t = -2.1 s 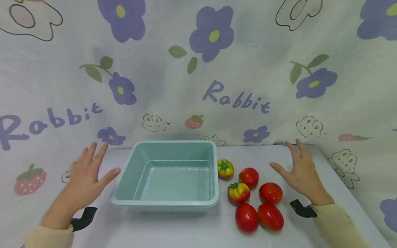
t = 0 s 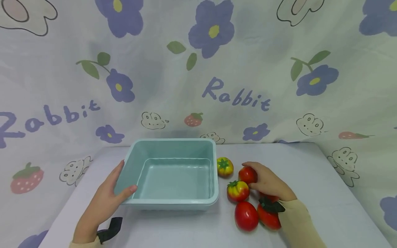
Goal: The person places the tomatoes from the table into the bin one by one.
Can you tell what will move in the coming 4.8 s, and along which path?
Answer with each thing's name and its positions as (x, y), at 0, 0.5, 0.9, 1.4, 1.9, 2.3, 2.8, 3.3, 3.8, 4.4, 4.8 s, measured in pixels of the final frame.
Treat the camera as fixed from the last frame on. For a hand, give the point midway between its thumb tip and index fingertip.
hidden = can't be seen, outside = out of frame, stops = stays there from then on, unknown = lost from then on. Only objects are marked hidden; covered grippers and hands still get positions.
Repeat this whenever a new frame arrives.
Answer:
red and yellow tomato: (247, 176) (247, 176) (248, 171) (247, 165) (242, 162) (235, 164) (228, 164) (218, 169) (210, 175) (201, 182) (188, 181)
right hand: (240, 176) (239, 177) (241, 172) (240, 166) (236, 162) (229, 164) (222, 166) (214, 172) (205, 179) (199, 184) (201, 182)

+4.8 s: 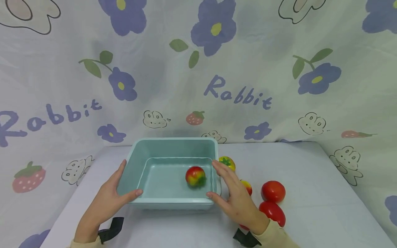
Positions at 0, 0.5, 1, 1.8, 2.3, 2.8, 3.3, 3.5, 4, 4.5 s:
right hand: (204, 180) (217, 166) (227, 152) (222, 150) (216, 163) (216, 166) (217, 168) (216, 168) (217, 164) (221, 158)

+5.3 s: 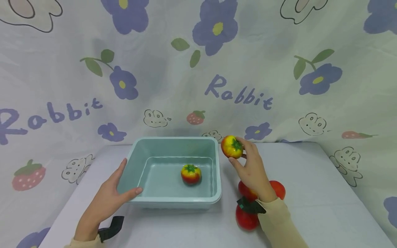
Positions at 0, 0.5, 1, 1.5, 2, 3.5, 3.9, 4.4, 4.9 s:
red and yellow tomato: (232, 147) (231, 146) (223, 150) (213, 157) (205, 163) (201, 191) stops
right hand: (227, 149) (226, 148) (218, 153) (207, 161) (199, 168) (190, 179) (195, 174) (210, 165) (228, 168)

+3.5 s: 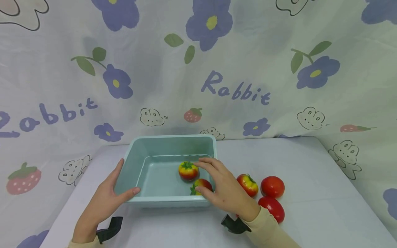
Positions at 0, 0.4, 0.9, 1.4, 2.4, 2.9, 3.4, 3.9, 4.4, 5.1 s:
right hand: (188, 178) (193, 173) (208, 164) (226, 165) (241, 182) (240, 186) (238, 188) stops

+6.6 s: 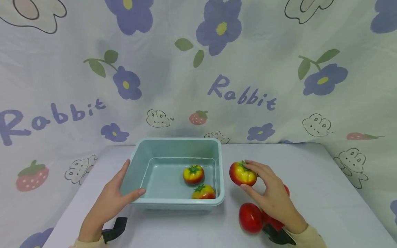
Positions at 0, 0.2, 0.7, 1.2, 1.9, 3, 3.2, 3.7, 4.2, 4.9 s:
red and yellow tomato: (243, 174) (241, 172) (231, 167) (221, 166) (208, 166) (205, 163) (206, 169) stops
right hand: (237, 177) (234, 174) (224, 171) (214, 170) (201, 171) (199, 174) (200, 172) (208, 168) (223, 166) (245, 172)

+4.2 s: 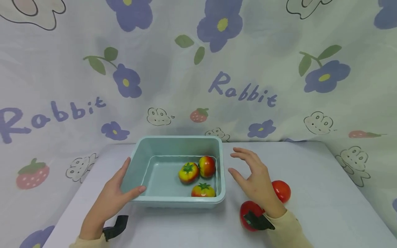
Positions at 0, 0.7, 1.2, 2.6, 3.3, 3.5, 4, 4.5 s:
red oval tomato: (281, 191) (281, 191) (281, 191) (281, 191) (274, 189) (275, 189) (276, 187) (278, 181)
right hand: (224, 163) (246, 169) (261, 176) (275, 188) (273, 193) (273, 193) (273, 191) (275, 183)

